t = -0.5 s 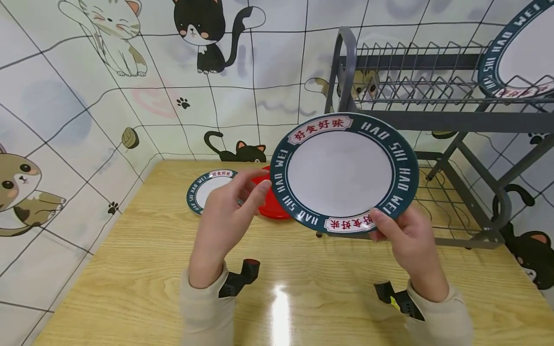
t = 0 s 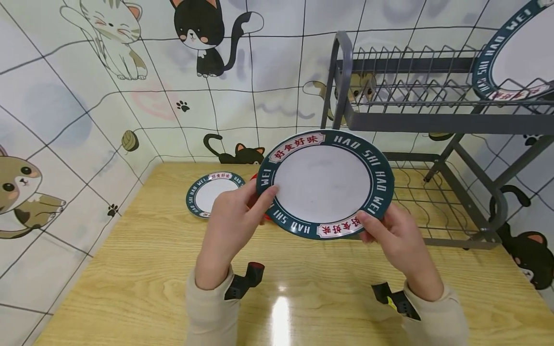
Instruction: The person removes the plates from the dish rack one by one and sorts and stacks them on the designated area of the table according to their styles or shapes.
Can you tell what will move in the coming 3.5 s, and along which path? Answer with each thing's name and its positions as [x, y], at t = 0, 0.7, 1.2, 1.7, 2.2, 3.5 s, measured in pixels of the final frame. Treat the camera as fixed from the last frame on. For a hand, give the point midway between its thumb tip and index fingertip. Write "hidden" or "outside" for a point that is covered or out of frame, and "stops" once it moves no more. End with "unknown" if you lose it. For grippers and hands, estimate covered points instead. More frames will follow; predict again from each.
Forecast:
white plate with teal lettered rim: [325, 184] [317, 191] [308, 195] [309, 197] [308, 197] [229, 149]
left hand: [278, 197] [273, 215] [260, 218] [266, 221] [263, 221] [210, 182]
right hand: [362, 209] [363, 209] [353, 217] [356, 213] [353, 214] [463, 180]

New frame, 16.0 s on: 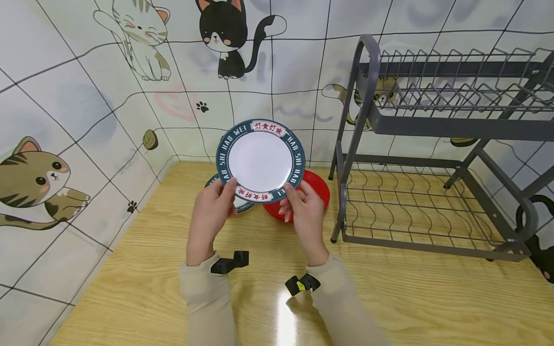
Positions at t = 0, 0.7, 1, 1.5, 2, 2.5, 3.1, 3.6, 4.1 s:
white plate with teal lettered rim: [261, 161] [239, 173] [237, 180] [237, 187] [237, 192] [236, 192] [233, 190] [232, 191] hidden
left hand: [239, 187] [223, 195] [220, 199] [220, 206] [220, 210] stops
right hand: [291, 184] [271, 188] [266, 193] [262, 201] [263, 201] [264, 202] [260, 203] [257, 207] unknown

